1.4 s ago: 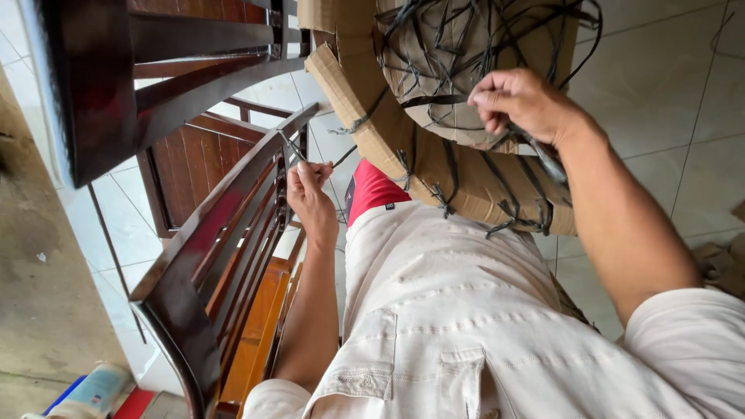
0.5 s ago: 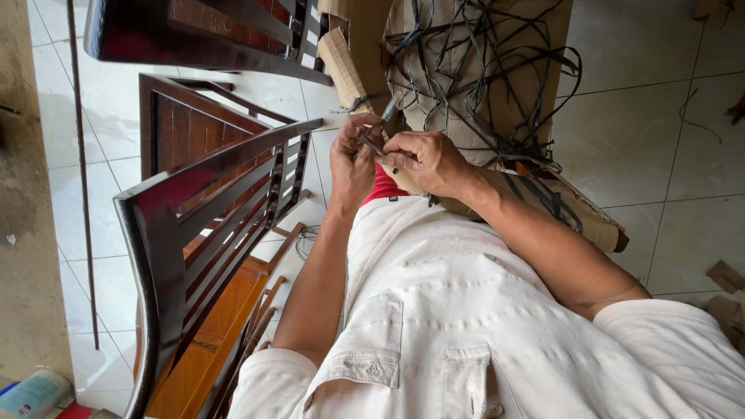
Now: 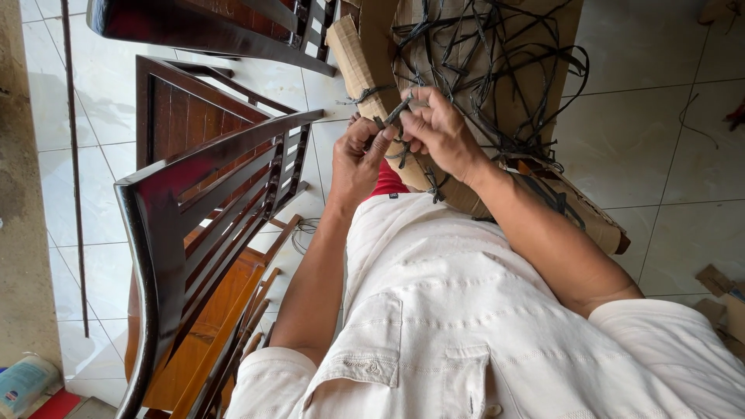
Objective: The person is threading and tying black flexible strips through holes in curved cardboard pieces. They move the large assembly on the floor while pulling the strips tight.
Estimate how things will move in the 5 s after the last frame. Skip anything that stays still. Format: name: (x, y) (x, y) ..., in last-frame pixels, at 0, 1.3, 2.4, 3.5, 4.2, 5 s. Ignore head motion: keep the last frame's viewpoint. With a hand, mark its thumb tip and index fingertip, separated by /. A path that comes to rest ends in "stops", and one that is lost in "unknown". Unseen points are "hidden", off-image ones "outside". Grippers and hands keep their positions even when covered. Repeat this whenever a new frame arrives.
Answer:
black plastic strip: (388, 121) (386, 120) (376, 134) (377, 128) (375, 128) (398, 118)
left hand: (386, 130)/(390, 137) (394, 123)/(394, 118) (368, 112)/(355, 94) (373, 125)/(374, 130) (365, 124)/(371, 142) (368, 100)/(376, 113)
right hand: (403, 116)/(403, 101) (396, 129)/(391, 106) (380, 132)/(384, 140) (384, 124)/(390, 131) (384, 122)/(386, 126) (433, 107)/(439, 120)

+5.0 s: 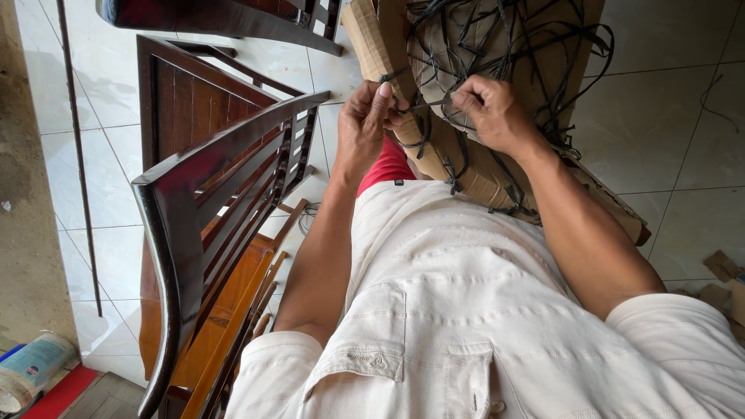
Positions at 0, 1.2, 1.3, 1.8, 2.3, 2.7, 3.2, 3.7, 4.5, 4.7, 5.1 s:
cardboard-wrapped chair: (495, 107) (495, 107) (495, 107) (495, 107) (495, 107) (495, 107) (495, 107) (495, 107) (509, 84) (514, 90) (543, 115)
black plastic strip: (417, 107) (403, 100) (403, 104) (403, 100) (397, 110) (400, 111) (400, 114) (399, 115) (471, 156) stops
left hand: (387, 89)/(395, 103) (404, 94)/(396, 90) (405, 91)/(390, 93) (406, 122)/(390, 90) (400, 121)/(389, 90) (397, 119)/(405, 117) (403, 122)/(403, 123) (395, 139)/(393, 137) (381, 17)/(375, 11) (385, 26)/(379, 26) (442, 98)/(439, 89)
right hand: (453, 96)/(458, 108) (415, 89)/(421, 99) (414, 96)/(417, 99) (410, 98)/(414, 97) (411, 114)/(405, 111) (409, 107)/(405, 114) (410, 108)/(407, 112) (413, 93)/(415, 99) (590, 204)/(598, 197) (603, 211)/(604, 199) (683, 204)/(685, 204)

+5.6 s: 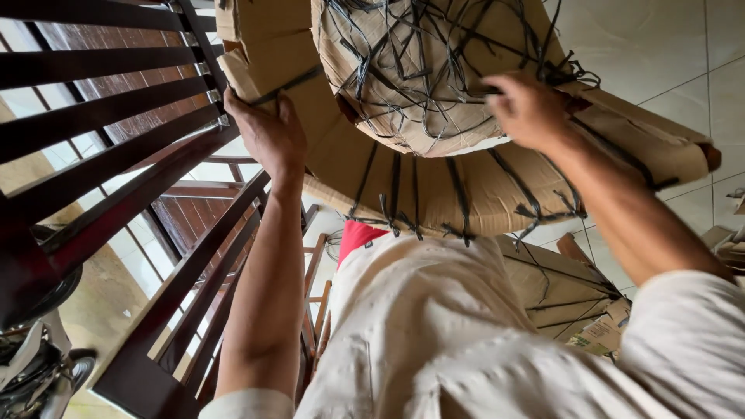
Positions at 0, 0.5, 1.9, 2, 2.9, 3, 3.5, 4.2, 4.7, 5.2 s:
cardboard-wrapped chair: (431, 122) (430, 101) (421, 117) stops
black plastic strip: hidden (392, 77) (420, 185) (436, 183) (448, 171) (440, 185) (289, 212) (406, 113) (365, 130) (367, 129)
left hand: (276, 97)/(228, 89) (278, 92)/(227, 84) (291, 141)/(302, 145) (285, 141)/(298, 137) (248, 172)/(272, 165) (261, 186)/(285, 176) (253, 198)/(279, 187) (301, 166)/(310, 162) (332, 174)/(341, 175) (292, 181)/(299, 180)
right hand: (491, 98)/(485, 77) (392, 107)/(385, 86) (526, 176)/(489, 167) (570, 174)/(530, 166) (669, 178)/(725, 206) (621, 179)/(717, 197) (309, 223)/(309, 225) (418, 81)/(416, 84) (365, 132)/(364, 137) (366, 119)/(374, 123)

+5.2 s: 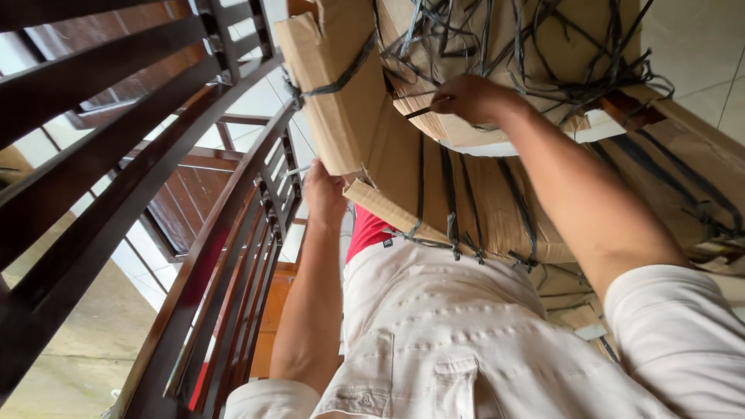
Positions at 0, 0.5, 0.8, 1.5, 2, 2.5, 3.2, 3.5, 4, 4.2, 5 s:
black plastic strip: (417, 113) (429, 170) (403, 184) (378, 226) (379, 221) (390, 196) (360, 223) (362, 218) (375, 202) (372, 198) (374, 212)
left hand: (313, 161)/(321, 160) (361, 205)/(370, 204) (389, 196)/(399, 183) (400, 218)/(407, 213) (400, 220)/(395, 216) (360, 192)/(361, 199) (334, 197)/(360, 193) (330, 206)/(358, 186) (369, 209)/(375, 201) (366, 194)/(371, 190) (354, 221)/(340, 207)
right hand: (431, 107)/(435, 111) (476, 174)/(464, 168) (428, 225)/(407, 216) (381, 228)/(382, 226) (393, 206)/(391, 206) (428, 180)/(427, 180) (369, 230)/(349, 223) (377, 220)/(369, 221) (380, 205)/(386, 201) (383, 208)/(378, 198) (377, 198)/(375, 203)

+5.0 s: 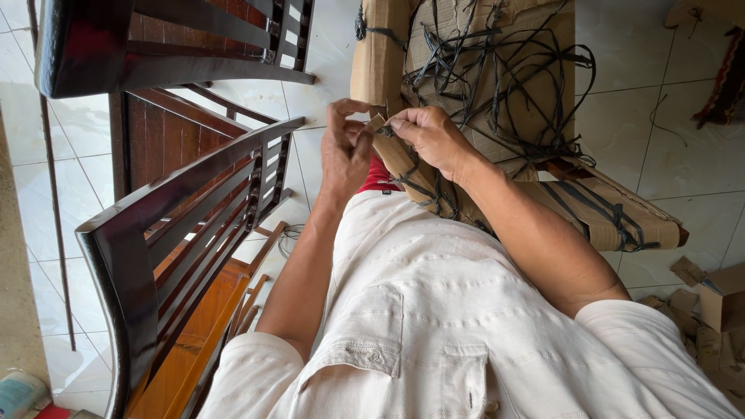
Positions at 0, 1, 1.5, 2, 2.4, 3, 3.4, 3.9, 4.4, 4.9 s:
black plastic strip: (385, 129) (383, 124) (379, 126) (379, 128) (383, 128) (390, 127) (386, 118) (382, 123) (380, 114) (385, 117)
left hand: (367, 133)/(364, 109) (362, 137)/(362, 141) (366, 141)/(355, 159) (366, 140)/(368, 148) (359, 136)/(363, 148) (394, 131)/(393, 121) (390, 124)/(388, 138) (392, 129)/(395, 127) (381, 117)/(371, 102) (387, 133)/(378, 109)
right hand: (391, 119)/(387, 126) (407, 100)/(416, 114) (409, 97)/(418, 115) (383, 103)/(390, 122) (429, 95)/(433, 109) (398, 121)/(406, 128) (456, 72)/(466, 36) (391, 110)/(389, 114) (390, 120)/(390, 110) (395, 117)/(390, 112)

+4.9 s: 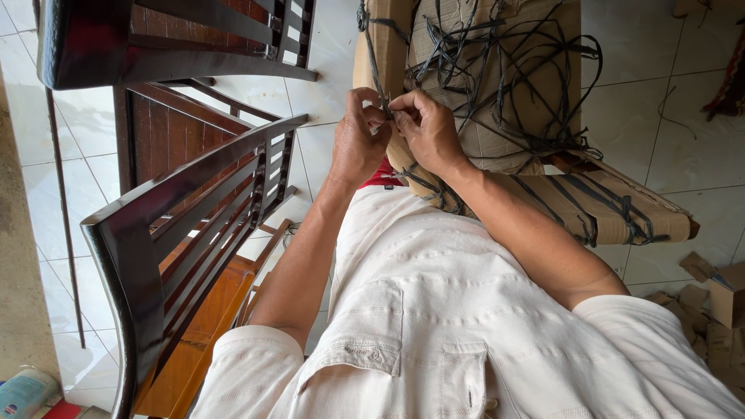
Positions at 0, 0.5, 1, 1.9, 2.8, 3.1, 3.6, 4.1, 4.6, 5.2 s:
black plastic strip: (387, 111) (382, 105) (381, 104) (384, 121) (389, 121) (390, 122) (385, 125) stops
left hand: (388, 127)/(379, 103) (382, 124)/(375, 99) (385, 132)/(374, 91) (387, 137)/(384, 126) (383, 132)/(383, 130) (381, 133)/(382, 131) (383, 141)/(381, 140) (390, 134)/(384, 143) (385, 140)/(384, 144) (383, 146)/(385, 150)
right hand: (397, 111)/(392, 106) (392, 112)/(388, 108) (391, 125)/(382, 112) (389, 123)/(388, 124) (394, 111)/(396, 118) (395, 109)/(396, 117) (393, 103)/(398, 111) (398, 104)/(400, 115) (397, 101)/(396, 112) (391, 110)/(397, 116)

